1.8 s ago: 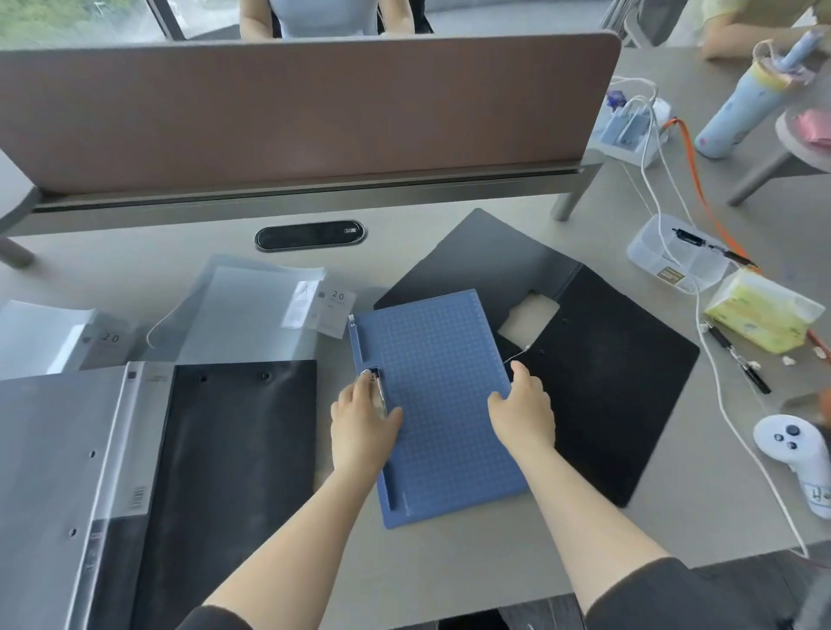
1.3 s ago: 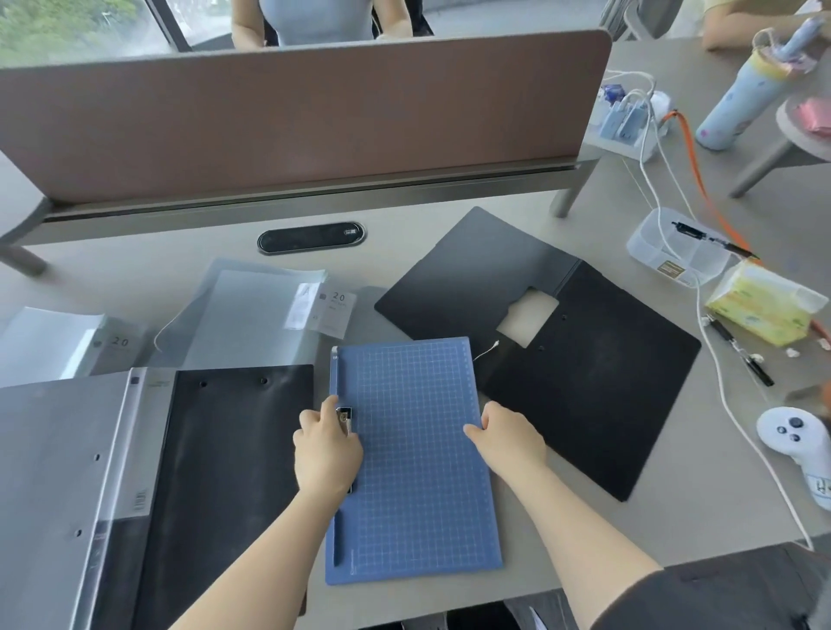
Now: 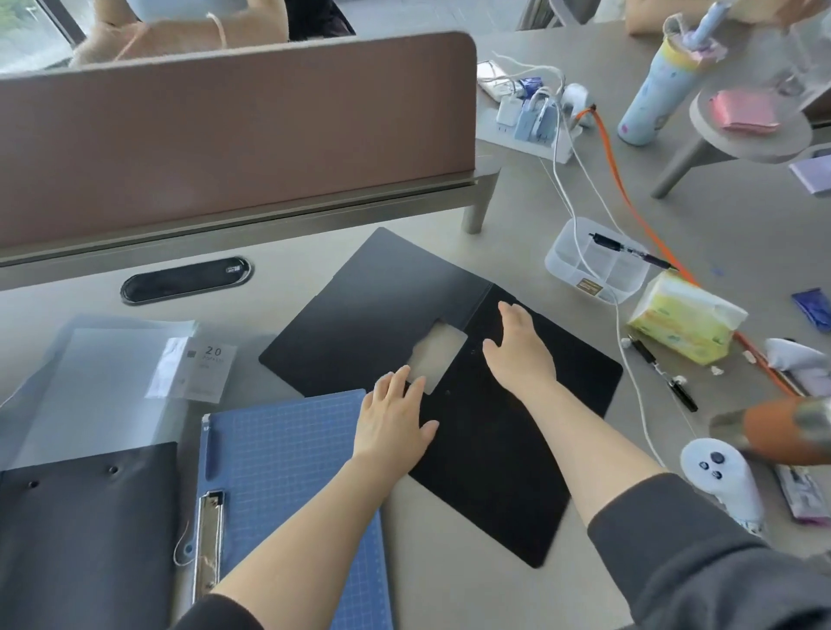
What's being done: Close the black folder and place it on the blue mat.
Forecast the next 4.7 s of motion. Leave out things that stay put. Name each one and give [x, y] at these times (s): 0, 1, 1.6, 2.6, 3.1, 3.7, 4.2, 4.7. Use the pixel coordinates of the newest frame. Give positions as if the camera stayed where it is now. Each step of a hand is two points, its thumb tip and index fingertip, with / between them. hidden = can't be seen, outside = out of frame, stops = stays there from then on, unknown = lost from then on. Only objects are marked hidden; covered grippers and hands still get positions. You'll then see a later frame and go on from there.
plain black folder: [454, 377] [472, 381] [514, 385] [549, 397] [304, 418] [258, 519] [273, 568] [276, 573]
left hand: [434, 414]/[420, 370] [453, 396]/[443, 381] [488, 377]/[456, 321] [484, 317]/[475, 343] [249, 305]/[255, 293] [168, 422]/[176, 423] [190, 498]/[205, 489] [193, 518]/[194, 520]
right hand: [492, 338]/[505, 302] [514, 303]/[521, 290] [556, 275]/[553, 287] [531, 171]/[531, 211] [422, 239]/[441, 178] [374, 417]/[377, 425] [377, 489]/[380, 505] [378, 499]/[381, 509]

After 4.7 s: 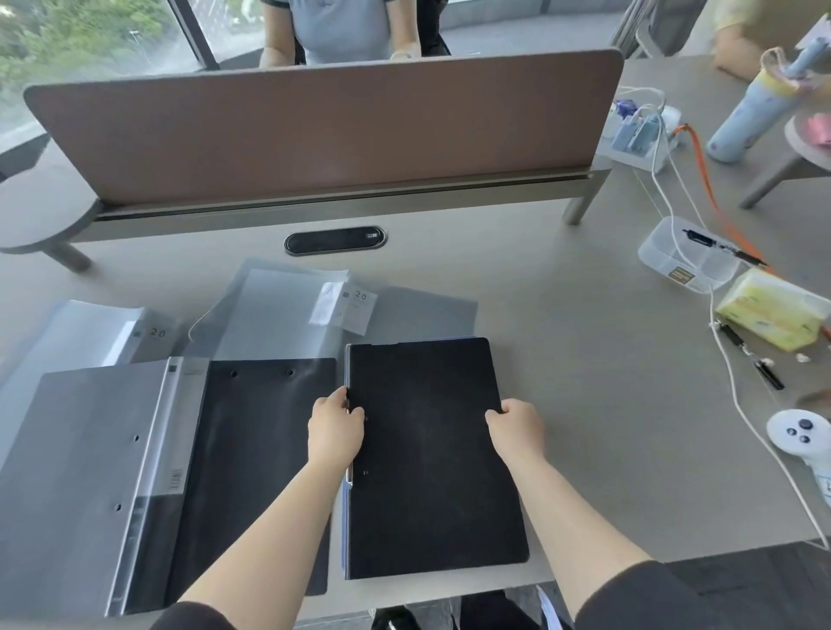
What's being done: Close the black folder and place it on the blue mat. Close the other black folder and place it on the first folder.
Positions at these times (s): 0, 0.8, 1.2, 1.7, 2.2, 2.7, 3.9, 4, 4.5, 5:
plain black folder: [431, 452] [453, 448] [533, 437] [560, 425] [557, 416] [555, 415] [591, 397] stops
black folder with gray spine label: [169, 474] [169, 474] [169, 474] [169, 474] [169, 474] [169, 474] [169, 474] [169, 474] [192, 478] [192, 471]
left hand: [352, 414]/[353, 416] [376, 411]/[383, 410] [464, 395]/[463, 393] [501, 378]/[502, 384] [503, 373]/[500, 373] [495, 371]/[482, 360] [235, 448]/[180, 417] [234, 449]/[180, 416] [224, 455]/[175, 423] [164, 441]/[124, 429]
right hand: [499, 421]/[508, 422] [535, 427]/[536, 418] [620, 410]/[608, 401] [643, 385]/[639, 373] [639, 377]/[633, 363] [632, 378]/[635, 361] [320, 436]/[328, 392] [319, 432]/[329, 391] [314, 429]/[325, 409] [300, 401]/[291, 377]

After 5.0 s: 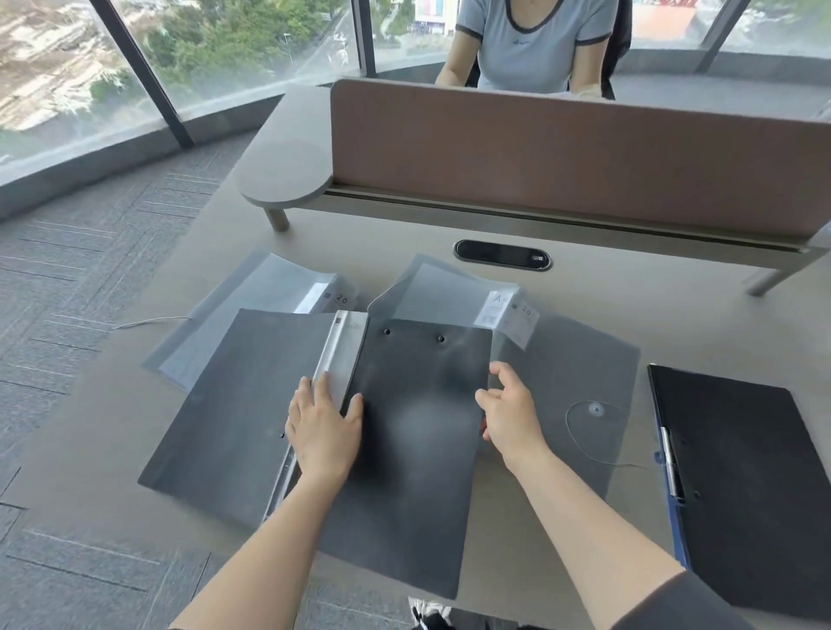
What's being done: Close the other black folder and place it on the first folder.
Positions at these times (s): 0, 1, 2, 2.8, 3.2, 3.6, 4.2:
black folder with gray spine label: [331, 429] [416, 354] [594, 425] [739, 493] [737, 495] [733, 494] [741, 491]
left hand: [354, 396]/[320, 375] [360, 309]/[359, 292] [555, 354]/[558, 364] [683, 431]/[696, 437] [694, 435]/[687, 450] [682, 436]/[695, 445] [677, 425]/[650, 407]
right hand: [484, 397]/[478, 371] [525, 297]/[515, 276] [713, 425]/[693, 418] outside [829, 487]/[815, 476] [830, 491]/[819, 471] [830, 478]/[823, 461]

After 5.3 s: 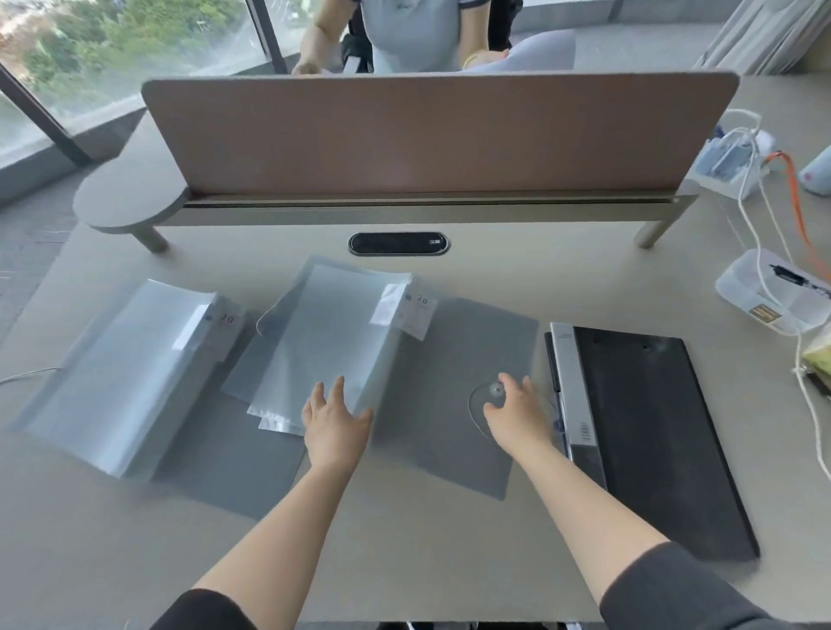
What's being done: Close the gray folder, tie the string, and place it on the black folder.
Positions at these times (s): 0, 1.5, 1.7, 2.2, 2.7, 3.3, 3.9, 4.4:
translucent gray string-tie folder: [383, 370] [380, 367] [380, 361] [376, 353] [383, 359] [379, 379] stops
loose piece of string: [473, 409] [473, 409] [473, 409] [473, 409] [473, 409] [473, 409] [492, 424] [497, 400]
left hand: [365, 408]/[336, 377] [370, 394]/[345, 371] [364, 385]/[341, 369] [367, 376]/[332, 358] [388, 372]/[348, 347] [386, 404]/[356, 361] [384, 408]/[358, 364] [383, 418]/[360, 368]
right hand: [494, 403]/[502, 376] [504, 346]/[497, 348] [499, 333]/[488, 332] [506, 327]/[495, 324] [510, 336]/[503, 335] [520, 390]/[514, 392] [509, 425]/[509, 428] [491, 378]/[488, 384]

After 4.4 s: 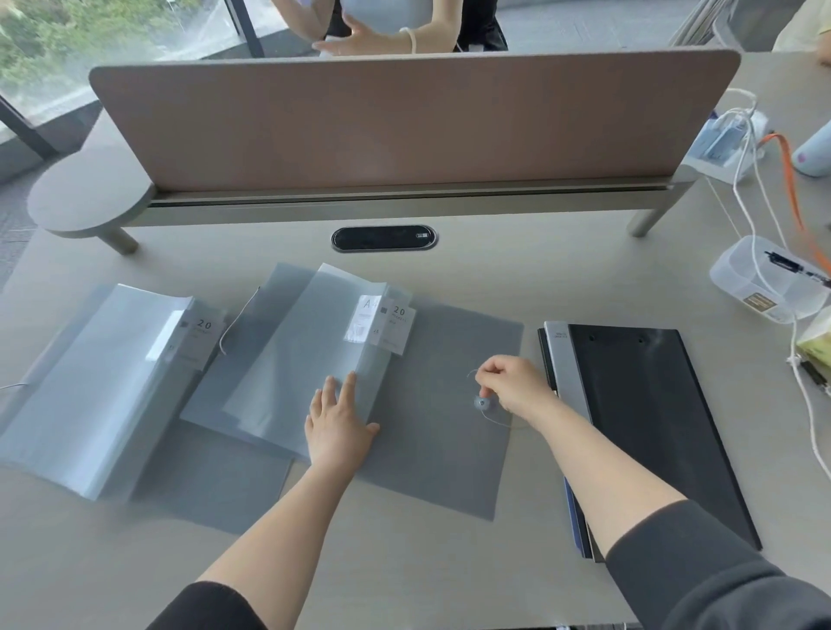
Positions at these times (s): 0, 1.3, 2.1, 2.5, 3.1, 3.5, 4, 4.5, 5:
translucent gray string-tie folder: [370, 387] [370, 387] [378, 367] [400, 327] [407, 356] [401, 393] [375, 437] stops
loose piece of string: [491, 405] [513, 461] [513, 488] stops
left hand: [373, 424]/[348, 372] [371, 417]/[344, 377] [351, 371]/[315, 346] [323, 337]/[313, 322] [346, 363]/[345, 341] [345, 388]/[343, 380] [328, 433]/[323, 432] [369, 443]/[358, 398] [400, 456]/[400, 401]
right hand: [485, 379]/[482, 385] [519, 397]/[515, 398] [518, 340]/[501, 332] [510, 294]/[496, 282] [514, 315]/[509, 294] [479, 396]/[472, 416] [484, 455]/[481, 463] [474, 439]/[467, 450] [443, 405]/[435, 411]

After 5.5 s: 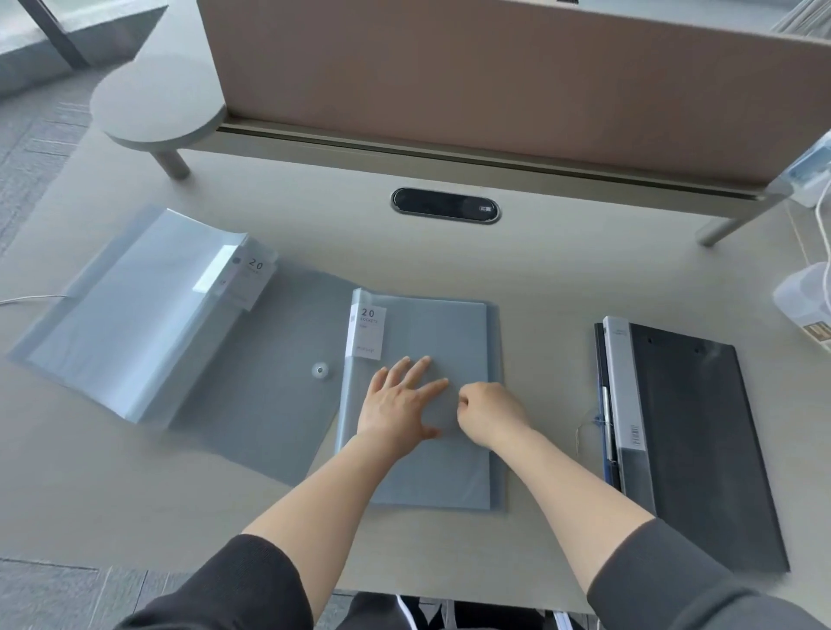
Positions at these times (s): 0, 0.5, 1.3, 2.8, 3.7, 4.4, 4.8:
translucent gray string-tie folder: [418, 400] [418, 400] [418, 400] [629, 399] [698, 456] stops
left hand: [441, 427]/[446, 373] [440, 426]/[446, 373] [370, 383]/[352, 352] [547, 355]/[536, 360] [639, 426]/[631, 417] [619, 411]/[608, 405] [524, 405]/[521, 402]
right hand: [469, 402]/[464, 411] [507, 391]/[499, 401] [525, 395]/[515, 407] [714, 392]/[704, 401] [764, 448]/[754, 440] [768, 412]/[746, 404] [632, 374]/[609, 372]

